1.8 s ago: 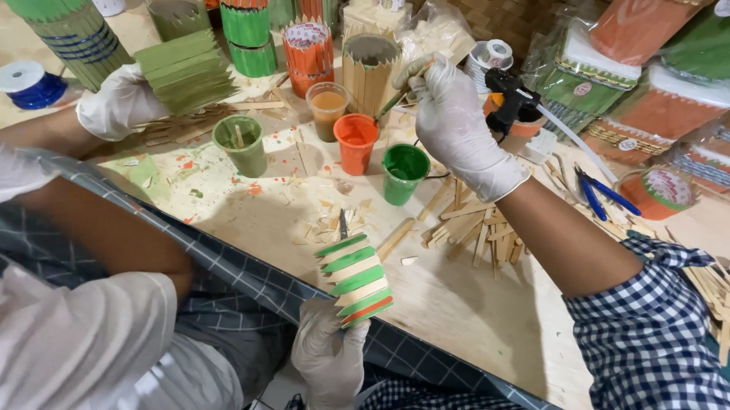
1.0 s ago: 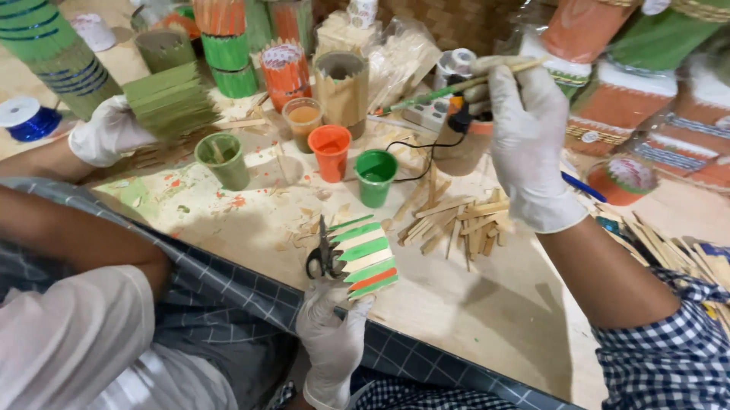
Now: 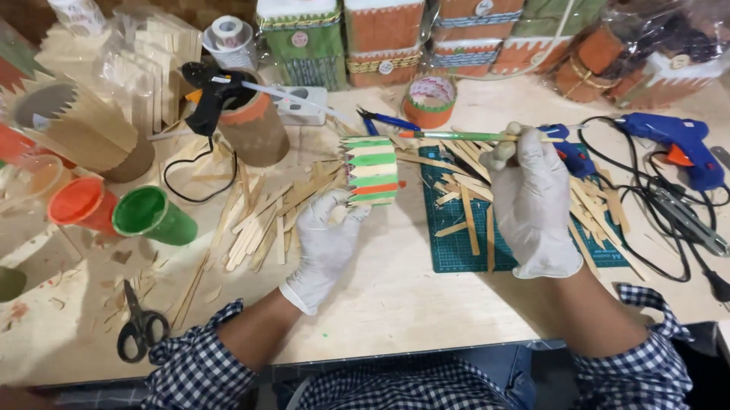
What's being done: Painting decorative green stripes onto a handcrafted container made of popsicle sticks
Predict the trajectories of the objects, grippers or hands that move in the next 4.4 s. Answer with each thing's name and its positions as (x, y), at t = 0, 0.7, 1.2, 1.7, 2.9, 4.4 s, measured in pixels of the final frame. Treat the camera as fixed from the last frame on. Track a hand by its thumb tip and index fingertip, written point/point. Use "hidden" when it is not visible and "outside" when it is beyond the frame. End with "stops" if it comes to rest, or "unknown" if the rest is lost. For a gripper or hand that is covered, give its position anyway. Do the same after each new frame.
striped popsicle stick container: (371, 171) (367, 181) (369, 183) (369, 184) (373, 188) (374, 188)
green-handled paintbrush: (479, 137) (472, 164) (451, 181) (449, 180) (458, 171) (476, 164)
left hand: (376, 210)/(358, 201) (368, 213)/(362, 200) (370, 218)/(360, 215) (376, 219)/(360, 214) (379, 221)/(367, 216) (385, 219)/(370, 218)
right hand: (529, 123)/(514, 127) (520, 151)/(496, 154) (495, 168)/(469, 170) (482, 164)/(461, 168) (490, 156)/(471, 159) (521, 148)/(496, 155)

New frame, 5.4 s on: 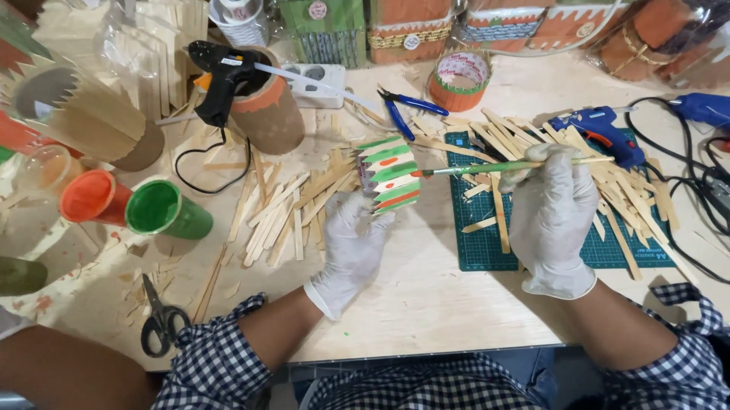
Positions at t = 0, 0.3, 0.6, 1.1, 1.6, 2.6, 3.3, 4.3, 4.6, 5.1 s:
green-handled paintbrush: (511, 166) (489, 188) (482, 199) (480, 197) (480, 197) (478, 193) (481, 194) (478, 196) (491, 193) (482, 196)
left hand: (394, 215)/(380, 210) (398, 216)/(383, 215) (399, 220)/(387, 216) (396, 218)/(384, 215) (395, 217)/(384, 217) (397, 219)/(385, 217) (401, 220)/(390, 217) (405, 214)/(394, 212) (395, 218)/(384, 215) (392, 217)/(382, 219)
right hand: (556, 151)/(533, 156) (538, 174)/(513, 180) (526, 190)/(509, 193) (526, 190)/(504, 191) (525, 189)/(503, 190) (531, 186)/(505, 191) (529, 186)/(504, 194) (530, 188)/(505, 191) (543, 189)/(522, 191) (536, 191)/(516, 194)

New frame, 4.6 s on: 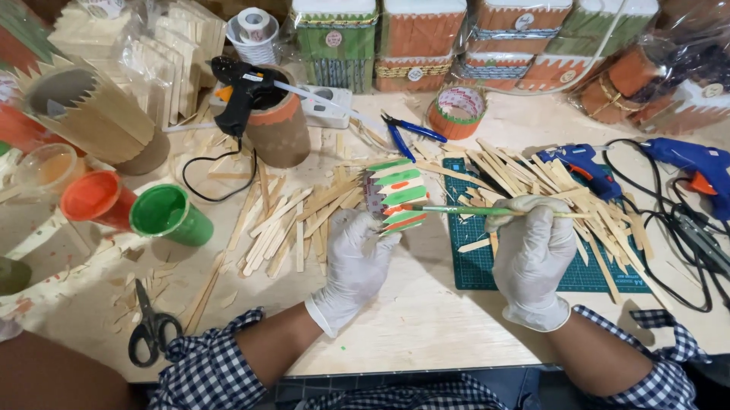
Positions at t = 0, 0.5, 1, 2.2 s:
green-handled paintbrush: (493, 212) (485, 215) (487, 214) (513, 209)
right hand: (542, 210)/(522, 211) (535, 212)/(516, 214) (541, 210)/(518, 215) (560, 206)/(533, 207)

